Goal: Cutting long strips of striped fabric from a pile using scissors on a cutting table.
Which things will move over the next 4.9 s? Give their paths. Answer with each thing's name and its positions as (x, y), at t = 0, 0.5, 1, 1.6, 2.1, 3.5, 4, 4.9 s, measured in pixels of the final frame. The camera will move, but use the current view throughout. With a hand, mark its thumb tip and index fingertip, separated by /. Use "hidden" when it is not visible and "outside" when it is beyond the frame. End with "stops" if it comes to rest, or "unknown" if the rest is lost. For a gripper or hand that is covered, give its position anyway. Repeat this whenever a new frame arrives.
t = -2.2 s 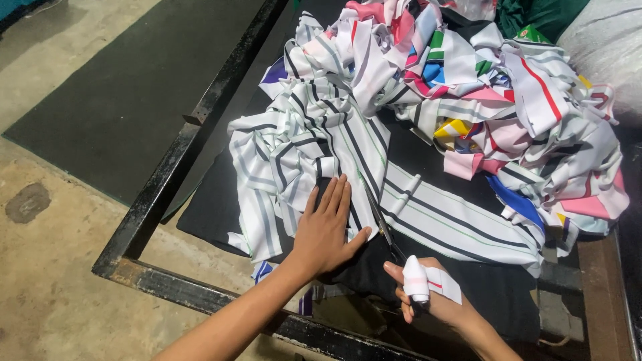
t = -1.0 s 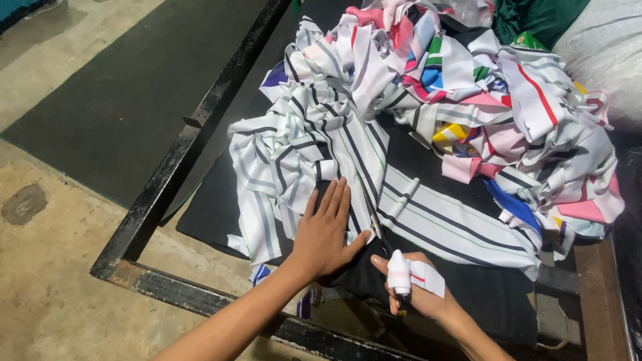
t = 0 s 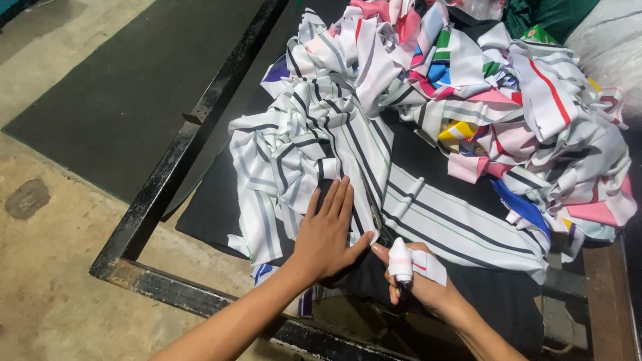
black tailor's scissors: (382, 227) (380, 219) (378, 213) (377, 205) (374, 195) (430, 240) (466, 204) (551, 215)
white fabric piece with black stripes: (408, 204) (408, 204) (408, 204) (408, 204) (408, 204) (412, 204) (421, 213) (414, 195)
left hand: (373, 234)/(351, 185) (373, 233)/(351, 185) (373, 234)/(351, 185) (374, 235)/(351, 187) (375, 232)/(351, 186) (295, 188)/(299, 161) (401, 273)/(411, 240) (362, 215)/(368, 194)
right hand: (372, 250)/(395, 282) (375, 246)/(362, 242) (369, 233)/(375, 254) (368, 224)/(384, 244) (362, 212)/(379, 235) (437, 290)/(441, 296) (448, 254)/(449, 254) (502, 245)/(509, 244)

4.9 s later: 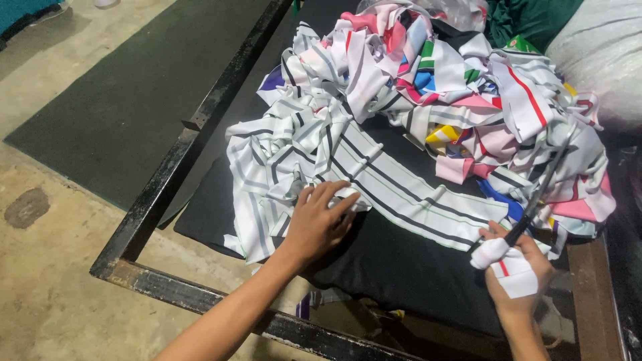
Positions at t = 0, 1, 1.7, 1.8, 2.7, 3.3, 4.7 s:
black tailor's scissors: (530, 211) (504, 191) (502, 198) (498, 198) (430, 270) (409, 263) (403, 261)
white fabric piece with black stripes: (403, 196) (425, 196) (422, 189) (421, 189) (425, 199) (421, 202) (421, 202)
left hand: (352, 214)/(358, 194) (418, 169)/(412, 139) (370, 207)/(367, 172) (373, 214)/(376, 185) (386, 241)/(374, 178) (381, 225)/(369, 178) (383, 232)/(368, 178)
right hand: (486, 241)/(493, 239) (461, 227)/(468, 221) (465, 231)/(485, 244) (465, 236)/(473, 236) (478, 324)/(454, 341) (427, 316)/(419, 323) (398, 295)/(420, 332)

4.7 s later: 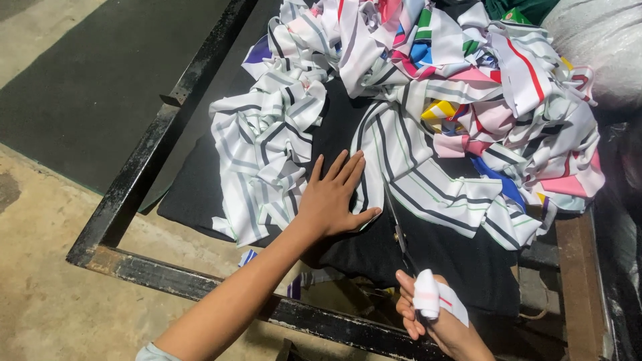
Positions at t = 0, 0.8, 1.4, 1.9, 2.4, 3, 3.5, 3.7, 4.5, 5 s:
black tailor's scissors: (400, 241) (396, 232) (394, 226) (393, 222) (392, 215) (389, 211) (389, 205) (389, 205) (388, 198) (386, 198)
right hand: (395, 274)/(417, 309) (399, 262)/(410, 292) (390, 257)/(406, 289) (389, 248)/(403, 279) (384, 239)/(406, 272) (379, 235)/(398, 266) (383, 225)/(394, 255) (378, 230)/(399, 261) (389, 221)/(399, 253) (383, 220)/(393, 251)

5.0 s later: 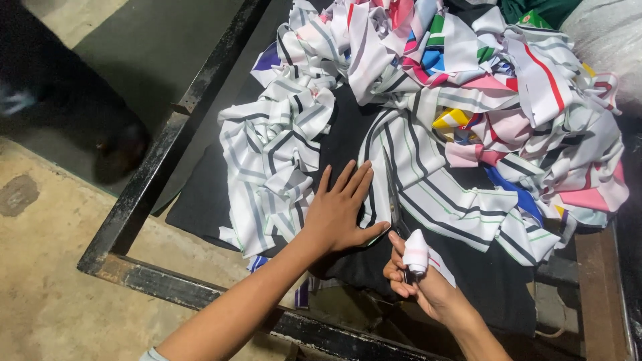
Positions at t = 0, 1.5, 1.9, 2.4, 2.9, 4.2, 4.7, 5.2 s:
black tailor's scissors: (395, 211) (455, 219) (483, 177) (501, 180) (553, 188) (510, 191) (477, 177) (503, 181)
white fabric piece with black stripes: (429, 189) (428, 185) (418, 181) (418, 184) (424, 172) (439, 190) (427, 179) (432, 178)
left hand: (388, 225)/(372, 169) (353, 189)/(355, 188) (367, 194)/(368, 196) (374, 207)/(374, 158) (351, 177)/(339, 144) (437, 200)/(432, 155) (379, 178)/(379, 143) (390, 173)/(384, 137)
right hand: (392, 233)/(402, 265) (512, 306)/(473, 303) (458, 217)/(450, 249) (460, 225)/(455, 226) (505, 232)/(494, 216) (462, 228)/(466, 240) (442, 217)/(443, 238) (469, 218)/(460, 228)

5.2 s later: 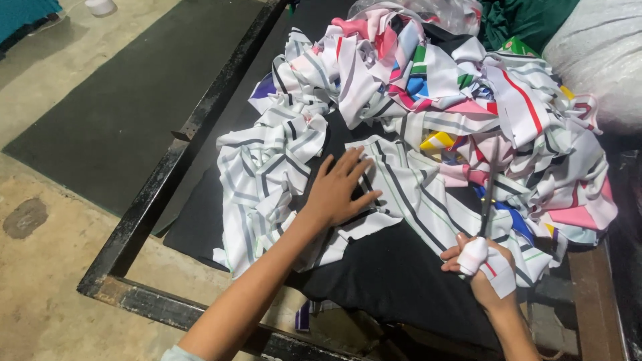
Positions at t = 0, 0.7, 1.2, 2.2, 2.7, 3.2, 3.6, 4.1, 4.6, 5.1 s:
black tailor's scissors: (488, 201) (480, 200) (477, 202) (511, 216) (436, 290) (410, 323) (407, 301) (389, 269) (388, 258) (399, 258)
white fabric piece with black stripes: (419, 199) (418, 199) (418, 201) (423, 208) (427, 219) (419, 220) stops
left hand: (378, 194)/(372, 159) (371, 189)/(357, 156) (379, 214)/(376, 180) (378, 234)/(375, 181) (376, 226)/(368, 174) (380, 220)/(364, 175) (374, 226)/(365, 170) (370, 225)/(353, 161) (368, 228)/(348, 162) (369, 228)/(344, 159)
right hand: (457, 237)/(450, 247) (453, 237)/(446, 262) (450, 239)/(449, 259) (554, 261)/(533, 300) (460, 322)/outside outside (406, 319)/(379, 352) (384, 310)/(399, 342) (385, 298)/(404, 326) (412, 301)/(436, 320)

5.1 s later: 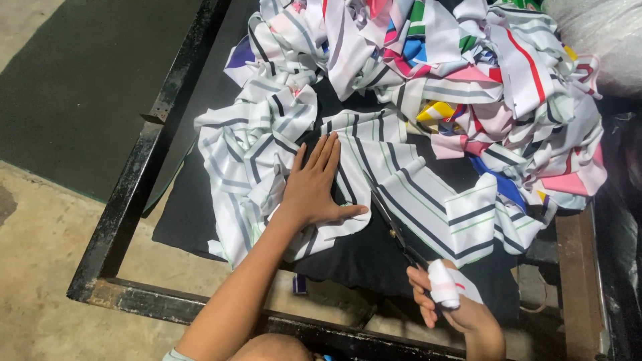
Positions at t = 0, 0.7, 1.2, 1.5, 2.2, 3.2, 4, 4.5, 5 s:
black tailor's scissors: (396, 235) (391, 227) (389, 229) (386, 229) (381, 216) (372, 207) (366, 196) (360, 189) (358, 192)
left hand: (366, 210)/(338, 138) (366, 212)/(336, 140) (367, 212)/(337, 139) (366, 213)/(336, 140) (367, 214)/(335, 139) (365, 217)/(333, 140) (365, 220)/(335, 144) (362, 225)/(336, 148) (360, 227)/(336, 149)
right hand: (410, 275)/(433, 291) (396, 265)/(428, 288) (393, 268)/(418, 292) (390, 268)/(413, 287) (384, 253)/(408, 277) (373, 244)/(398, 269) (358, 222)/(373, 249) (354, 212)/(363, 239) (350, 220)/(362, 246)

